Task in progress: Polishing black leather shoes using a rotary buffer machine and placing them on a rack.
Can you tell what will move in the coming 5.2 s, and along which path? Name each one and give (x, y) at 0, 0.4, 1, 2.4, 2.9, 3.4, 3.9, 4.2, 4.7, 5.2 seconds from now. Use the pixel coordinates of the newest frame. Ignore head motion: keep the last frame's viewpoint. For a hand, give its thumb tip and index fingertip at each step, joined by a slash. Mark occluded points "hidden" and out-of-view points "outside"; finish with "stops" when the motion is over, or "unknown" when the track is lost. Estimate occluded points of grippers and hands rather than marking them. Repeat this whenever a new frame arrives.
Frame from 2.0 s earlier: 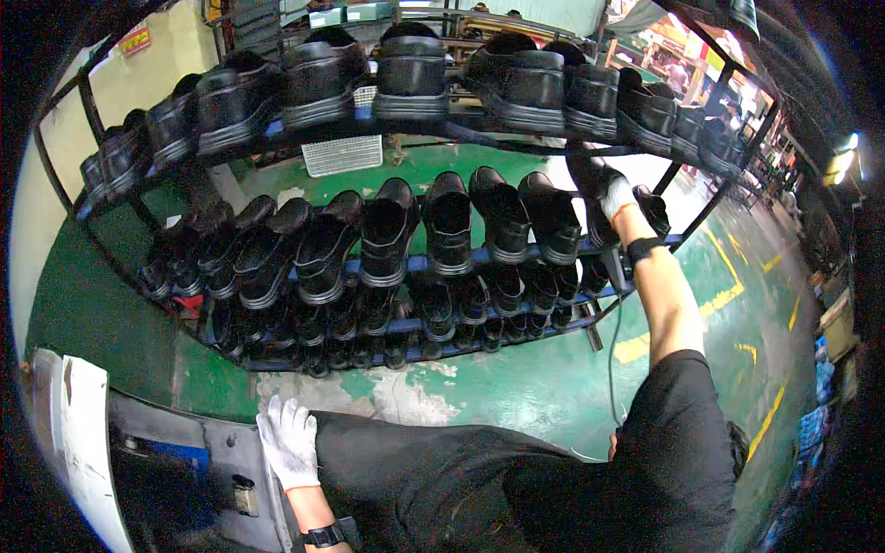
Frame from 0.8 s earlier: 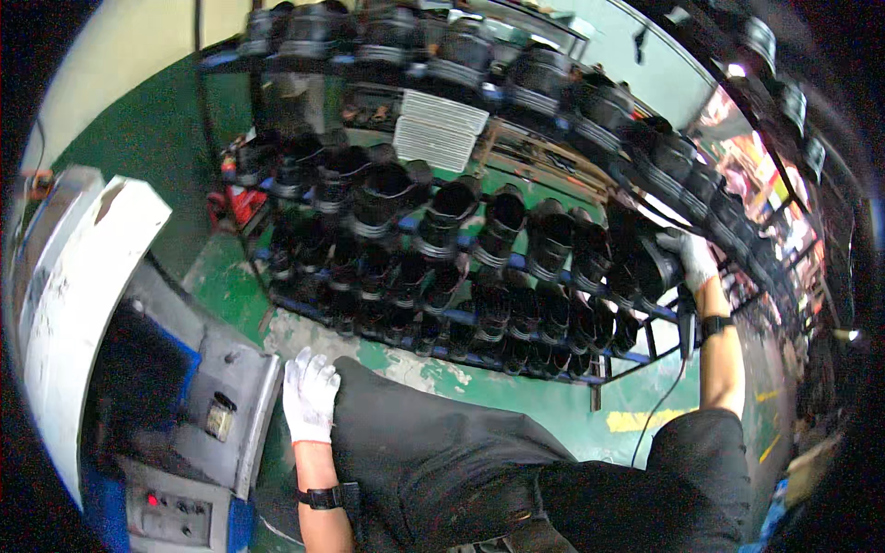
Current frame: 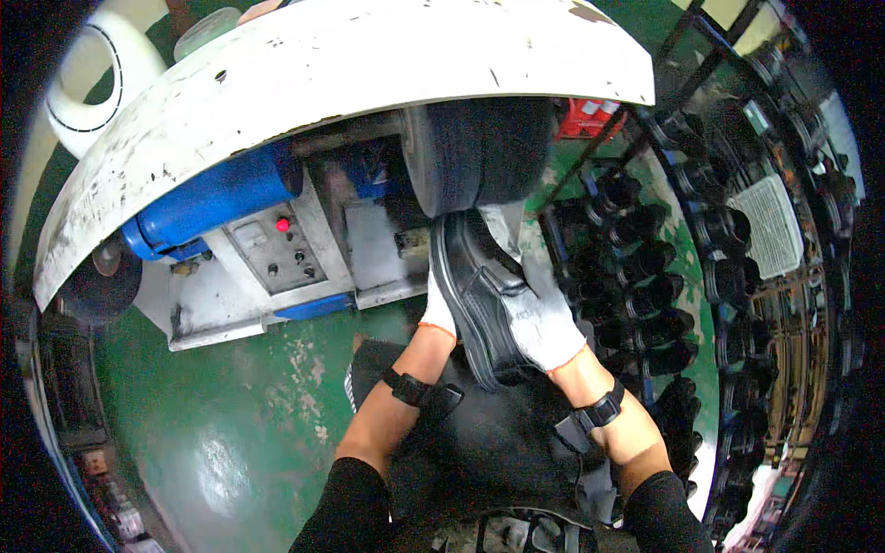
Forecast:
black leather shoe: (480, 294) (459, 272) (437, 249) (458, 258) (421, 234) (393, 219) (508, 267) (534, 264) (480, 272) (482, 268)
left hand: (449, 238)/(474, 224) (407, 199)/(434, 196) (382, 199)/(393, 191) (435, 211)/(460, 194) (404, 207)/(425, 190) (351, 201)/(373, 179) (438, 209)/(462, 192) (489, 200)/(505, 191) (424, 212)/(443, 193) (434, 217)/(467, 204)
right hand: (533, 256)/(488, 256) (475, 232)/(465, 224) (474, 223)/(474, 205) (513, 215)/(509, 193) (482, 222)/(478, 196) (436, 229)/(429, 191) (511, 199)/(510, 179) (552, 199)/(546, 186) (486, 198)/(485, 181) (474, 262)/(473, 241)

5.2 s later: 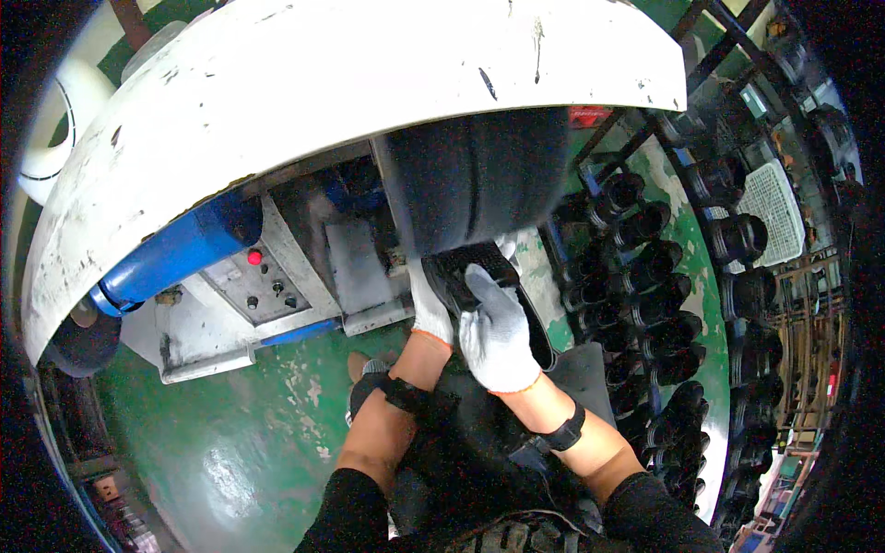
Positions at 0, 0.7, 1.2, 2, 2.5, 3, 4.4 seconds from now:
black leather shoe: (477, 293) (744, 390) (749, 529) (733, 526) (733, 526) hidden hidden
black leather shoe: hidden hidden outside (719, 549) (667, 536) (570, 436) (428, 263)
left hand: (419, 239)/(456, 220) (545, 303)/(580, 298) (591, 318)/(604, 314) (621, 345)/(626, 340) (571, 330)/(594, 323) (506, 303)/(536, 285) (371, 220)/(384, 208)
right hand: (467, 295)/(465, 269) (756, 407)/(752, 396) (759, 531)/(767, 519) (709, 552)/outside (681, 531)/(674, 530) (568, 438)/(588, 438) (471, 238)/(460, 230)

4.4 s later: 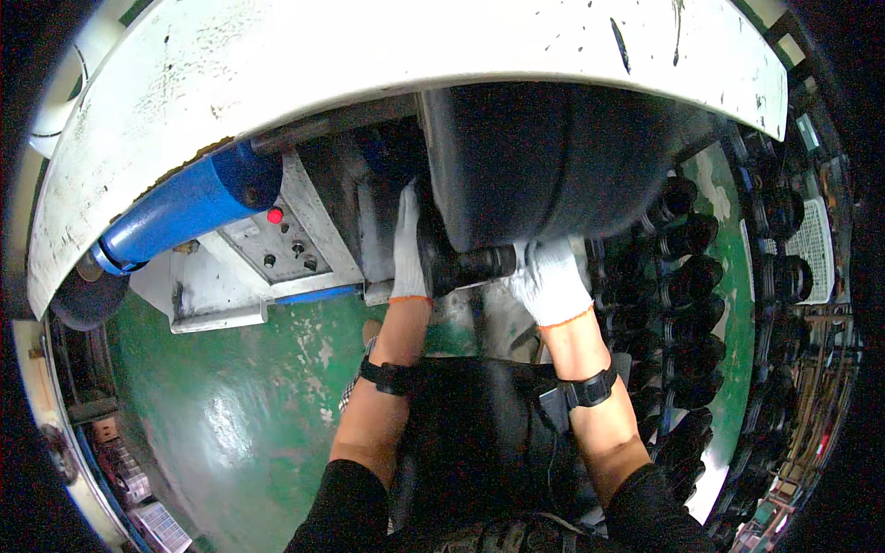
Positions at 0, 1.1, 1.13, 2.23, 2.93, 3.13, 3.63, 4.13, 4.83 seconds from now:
black leather shoe: (463, 256) (471, 280) (473, 276) (396, 210) (577, 287) (551, 282) (510, 270) (534, 287) (760, 504)
left hand: (404, 193)/(420, 180) (452, 211)/(491, 191) (455, 208)/(492, 189) (339, 190)/(369, 161) (484, 204)/(507, 185) (508, 213)/(507, 186) (429, 218)/(483, 194) (473, 236)/(507, 226) (627, 329)/(643, 328)
right hand: (513, 227)/(502, 216) (545, 204)/(543, 174) (548, 205)/(546, 174) (461, 242)/(454, 199) (569, 222)/(570, 194) (561, 222)/(562, 203) (502, 265)/(502, 231) (513, 336)/(500, 339) (765, 520)/(763, 512)

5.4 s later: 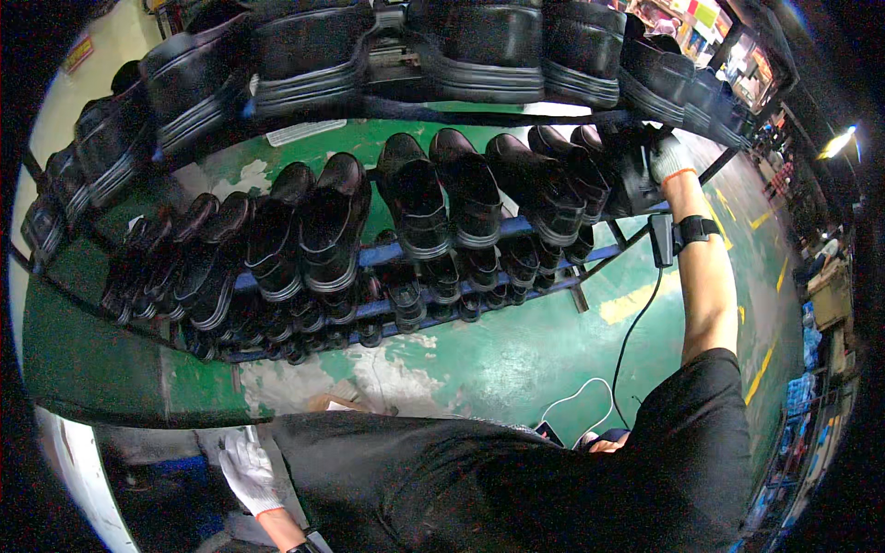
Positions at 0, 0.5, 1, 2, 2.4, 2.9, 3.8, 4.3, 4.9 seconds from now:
black leather shoe: (631, 169) (668, 165) (646, 178) (646, 178) (646, 178) hidden hidden hidden hidden
black leather shoe: hidden hidden hidden (572, 255) (502, 341) (264, 506) (242, 511) (236, 510) (256, 514)
left hand: (223, 450)/(232, 431) (248, 406)/(261, 394) (284, 468)/(287, 471) outside (261, 504)/(251, 499) (233, 520)/(230, 482) (208, 535)/(207, 513) stops
right hand: (656, 142)/(658, 140) (661, 158)/(660, 146) (676, 234)/(678, 235) (576, 255)/(575, 258) (499, 326)/(498, 329) (278, 509)/(284, 504) (201, 485)/(195, 487) (221, 483)/(214, 480) (220, 483)/(206, 479)

